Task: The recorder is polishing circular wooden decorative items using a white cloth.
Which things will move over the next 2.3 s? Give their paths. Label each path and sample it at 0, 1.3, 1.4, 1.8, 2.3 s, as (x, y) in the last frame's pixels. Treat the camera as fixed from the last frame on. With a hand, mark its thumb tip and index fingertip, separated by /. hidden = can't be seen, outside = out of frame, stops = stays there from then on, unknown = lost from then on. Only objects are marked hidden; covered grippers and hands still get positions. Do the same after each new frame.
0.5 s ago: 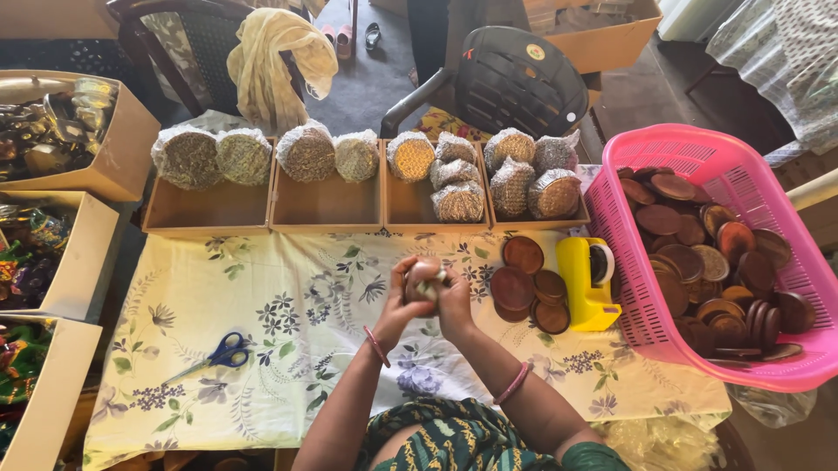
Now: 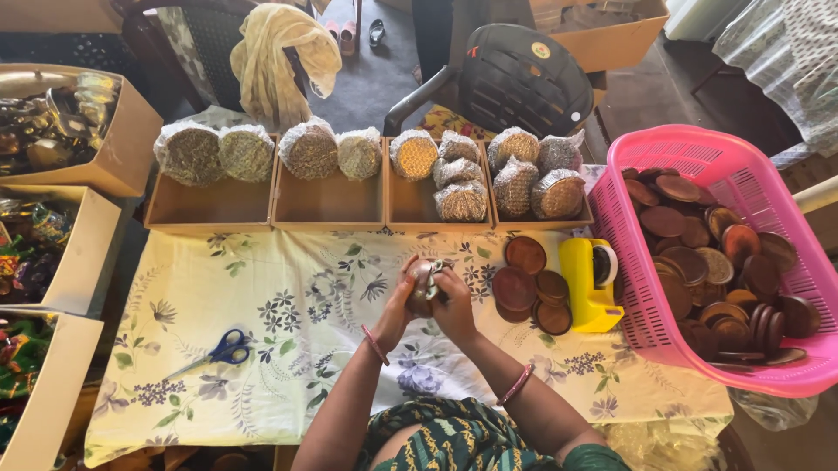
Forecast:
right hand: (435, 291)/(432, 276) (427, 294)/(423, 280) (426, 297)/(422, 284) (431, 301)/(434, 297) (425, 302)/(424, 293)

